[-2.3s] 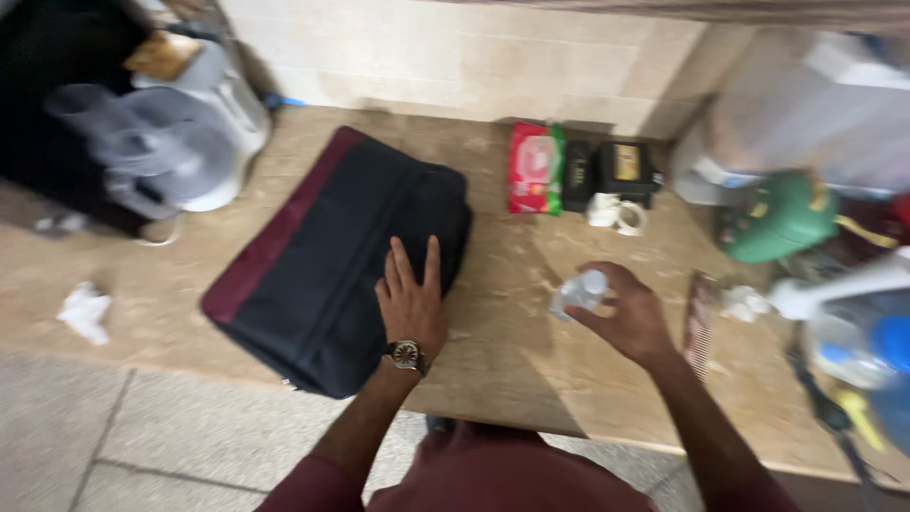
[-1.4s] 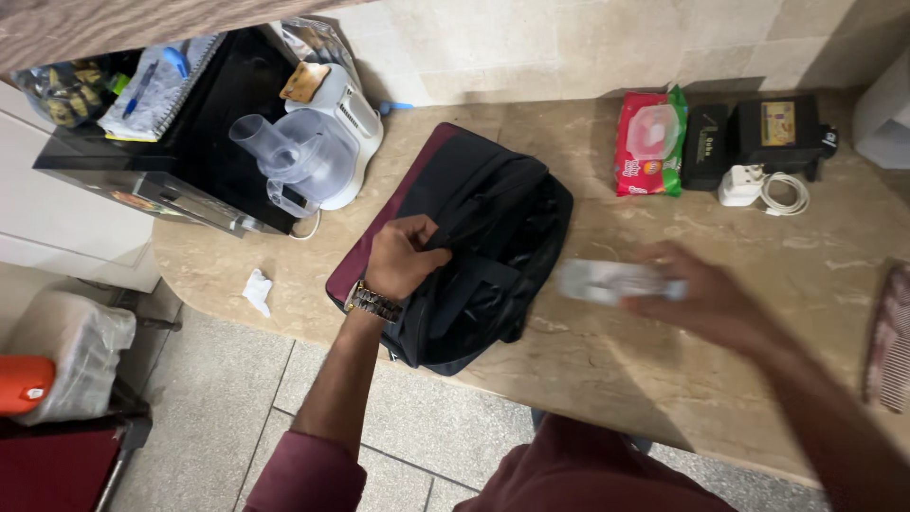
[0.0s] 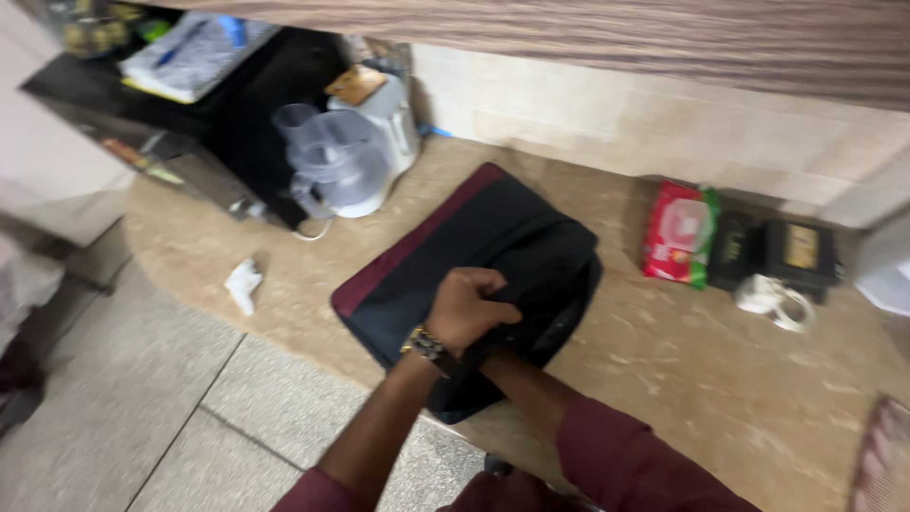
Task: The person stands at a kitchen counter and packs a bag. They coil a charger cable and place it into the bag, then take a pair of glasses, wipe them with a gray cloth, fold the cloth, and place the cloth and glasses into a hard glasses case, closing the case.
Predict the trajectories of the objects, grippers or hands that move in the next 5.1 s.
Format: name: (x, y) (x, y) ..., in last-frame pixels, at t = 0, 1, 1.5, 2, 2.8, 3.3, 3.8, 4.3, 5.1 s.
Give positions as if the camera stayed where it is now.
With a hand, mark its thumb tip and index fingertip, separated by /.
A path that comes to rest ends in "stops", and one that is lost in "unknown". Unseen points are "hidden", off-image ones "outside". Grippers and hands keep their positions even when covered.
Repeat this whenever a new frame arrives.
black and maroon bag: (469, 277) (489, 286) (509, 290) (509, 290) (509, 290) (508, 287) (508, 300) (509, 301) (515, 278)
red and green wipes pack: (680, 233) (693, 223) (676, 257) (680, 335) (697, 368) (592, 367) (512, 268) (527, 256) hidden
left hand: (514, 313)/(503, 305) (576, 344)/(554, 331) (595, 347)/(588, 341) (687, 360)/(686, 350) (703, 377)/(677, 327) (537, 276)/(545, 247) (522, 252)/(524, 231) (527, 250)/(531, 230) (548, 273)/(554, 246)
right hand: (491, 301)/(488, 300) (703, 264)/(753, 263) (703, 299)/(705, 291) (740, 370)/(746, 372) (747, 405)/(732, 376) (638, 393)/(642, 366) (543, 269)/(544, 247) (528, 290)/(528, 263) (508, 256)/(494, 242)

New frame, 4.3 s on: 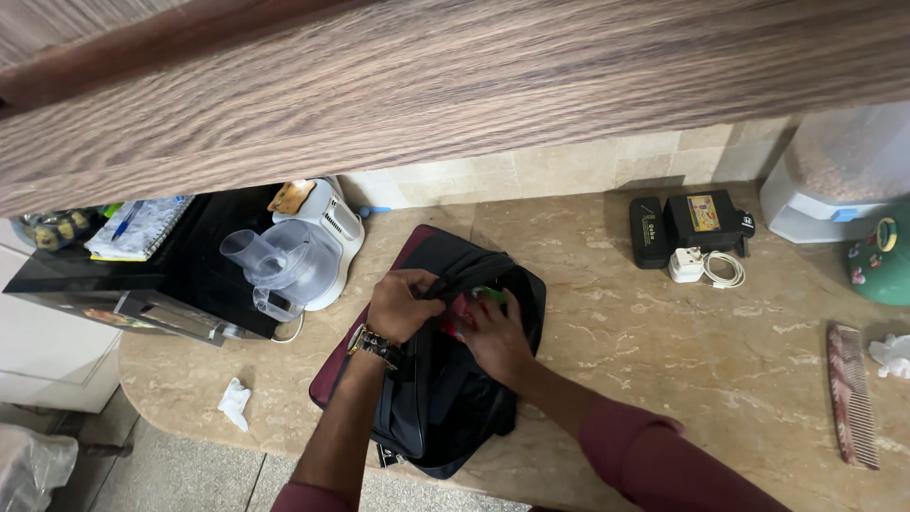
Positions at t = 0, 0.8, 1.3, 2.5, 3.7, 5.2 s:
black and maroon bag: (431, 353) (433, 332) (433, 318) (420, 352) stops
black hard glasses case: (648, 232) (648, 232) (648, 232) (620, 318) (642, 385) (606, 304)
gray cleaning cloth: hidden hidden hidden hidden (632, 366) (666, 358)
left hand: (440, 306)/(439, 288) (460, 318)/(459, 295) (477, 325)/(469, 299) (588, 346)/(585, 338) (601, 367)/(625, 362) (575, 317)/(579, 314)
right hand: (463, 337)/(454, 314) (443, 313)/(429, 305) (476, 349)/(476, 340) (643, 352)/(648, 322) (668, 382)/(667, 353) (683, 377)/(683, 370)

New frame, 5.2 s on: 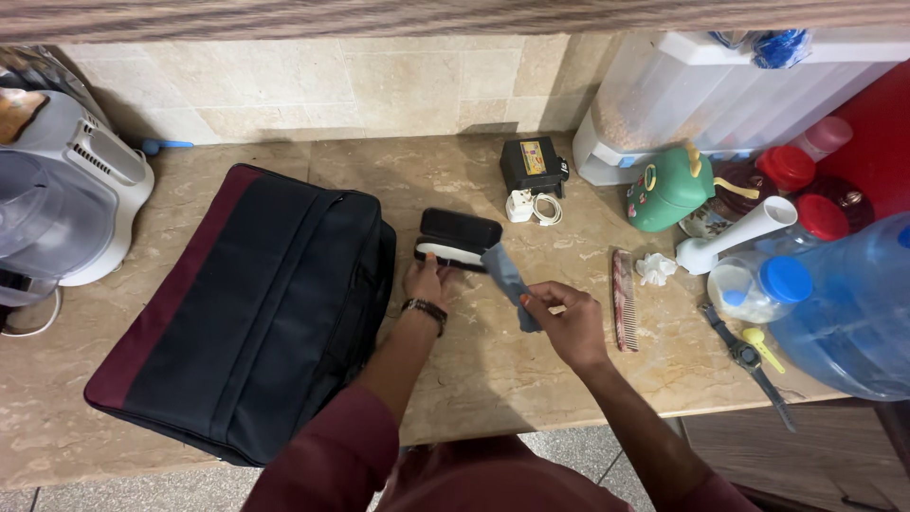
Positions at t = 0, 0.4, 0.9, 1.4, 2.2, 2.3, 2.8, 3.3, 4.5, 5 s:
gray cleaning cloth: (510, 284) (489, 286) (499, 284) (517, 305) (445, 235) (456, 233) stops
clear-framed eyeglasses: hidden hidden (480, 272) (480, 285) (439, 299) (448, 297) (472, 314) (473, 319) (509, 269) (504, 280)
left hand: (430, 255)/(434, 251) (456, 291)/(468, 288) (543, 311)/(559, 300) (486, 285)/(483, 277) (418, 294)/(452, 279) (427, 294)/(464, 284) (474, 293)/(481, 300) (464, 284)/(488, 304) (456, 280)/(459, 270) (455, 276)/(451, 273)
right hand: (526, 299)/(525, 293) (520, 297)/(505, 294) (511, 306)/(495, 303) (502, 317)/(499, 302) (478, 232)/(470, 223) (487, 256)/(470, 249) (515, 306)/(510, 292) (519, 314)/(514, 308) (569, 260)/(569, 253) (585, 278)/(577, 263)

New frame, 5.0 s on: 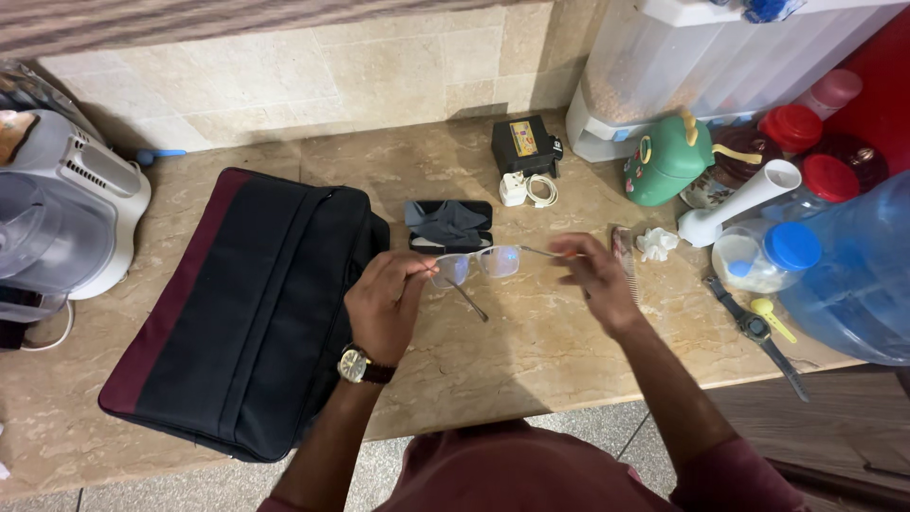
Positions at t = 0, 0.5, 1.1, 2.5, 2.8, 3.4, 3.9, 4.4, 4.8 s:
clear-framed eyeglasses: (476, 265) (485, 259) (515, 253) (514, 249) (506, 237) (498, 250) (494, 248) (490, 264) (474, 252)
crumpled white tissue: (657, 243) (644, 243) (496, 279) (498, 285) (488, 270) (503, 291) (489, 292) (485, 295) (536, 242)
left hand: (428, 264)/(423, 261) (436, 266)/(429, 262) (464, 277)/(462, 273) (473, 299)/(481, 290) (478, 295)/(485, 290) (486, 262)/(487, 263) (477, 257)/(482, 253) (477, 257)/(478, 260) (467, 249)/(466, 252)
right hand: (569, 259)/(560, 245) (652, 253)/(658, 241) (521, 291)/(527, 299) (503, 280)/(502, 238) (490, 266)/(497, 233) (494, 284)/(491, 244) (482, 281)/(486, 243) (474, 289)/(484, 239) (542, 237)/(532, 215)

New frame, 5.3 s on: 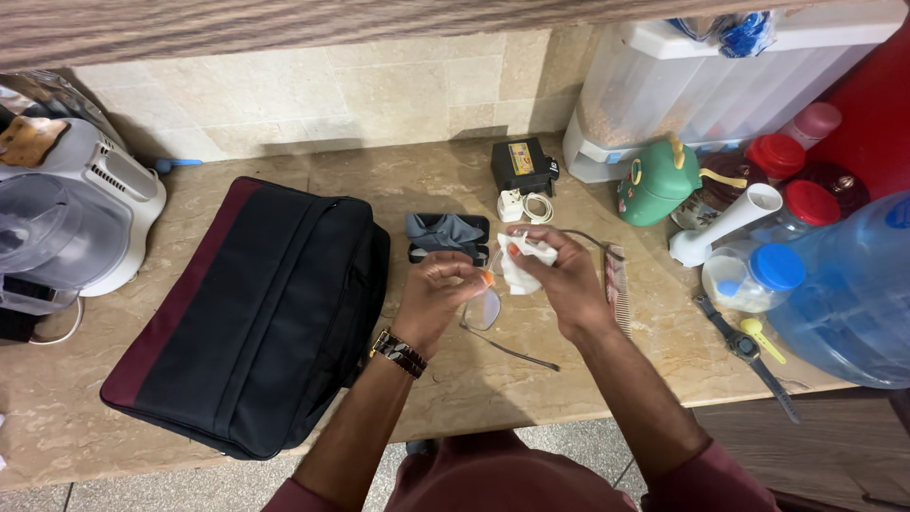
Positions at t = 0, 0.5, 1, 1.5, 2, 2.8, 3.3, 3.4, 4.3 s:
gray cleaning cloth: (445, 232) (445, 232) (445, 232) (445, 232) (445, 232) (449, 234) (427, 230) (435, 229) (484, 258)
clear-framed eyeglasses: (492, 282) (492, 285) (488, 285) (478, 285) (477, 275) (410, 269) (399, 270) (402, 269) (465, 275)
crumpled white tissue: (523, 262) (526, 261) (521, 255) (507, 271) (566, 254) (632, 247) stops
left hand: (485, 282)/(480, 279) (486, 284)/(479, 272) (483, 285)/(480, 281) (481, 283)/(475, 278) (471, 274)/(467, 270) (398, 280)/(403, 283) (388, 275)/(391, 282) (390, 271)/(393, 278) (456, 275)/(453, 280)
right hand: (511, 257)/(510, 231) (514, 260)/(522, 228) (505, 255)/(516, 218) (494, 269)/(496, 234) (551, 253)/(560, 230) (471, 230)/(473, 214) (453, 216)/(457, 212) (456, 208)/(457, 207) (494, 264)/(499, 238)

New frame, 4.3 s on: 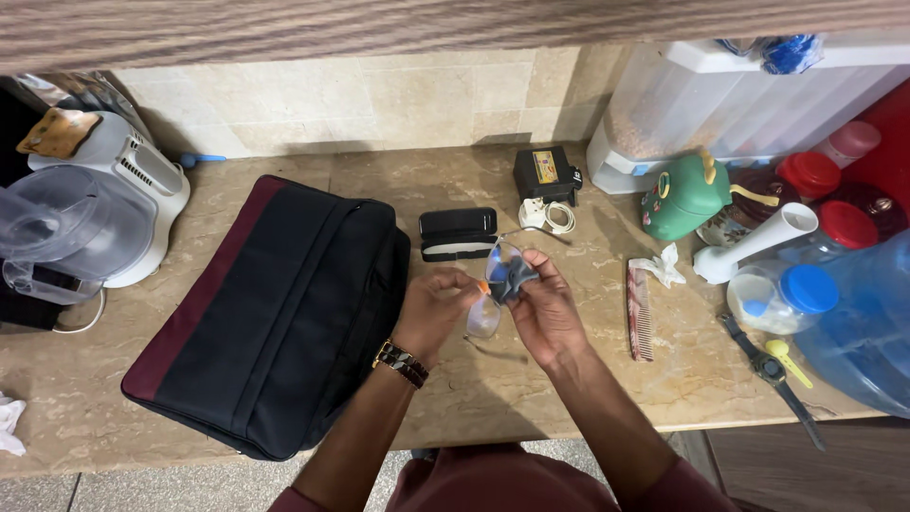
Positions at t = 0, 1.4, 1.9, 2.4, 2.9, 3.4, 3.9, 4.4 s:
gray cleaning cloth: (516, 274) (516, 305) (529, 278) (512, 302) (534, 272) (515, 289) (529, 298) (529, 265)
clear-framed eyeglasses: (491, 289) (492, 303) (495, 306) (488, 309) (494, 304) (492, 309) (489, 307) (496, 300)
left hand: (481, 288)/(477, 292) (486, 306)/(483, 299) (487, 304)/(486, 299) (490, 302)/(486, 296) stops
right hand: (520, 278)/(527, 252) (524, 294)/(520, 273) (527, 281)/(538, 245) (520, 297)/(515, 254) (529, 276)/(536, 238) (510, 293)/(506, 256) (525, 298)/(515, 260) (523, 276)/(526, 242)

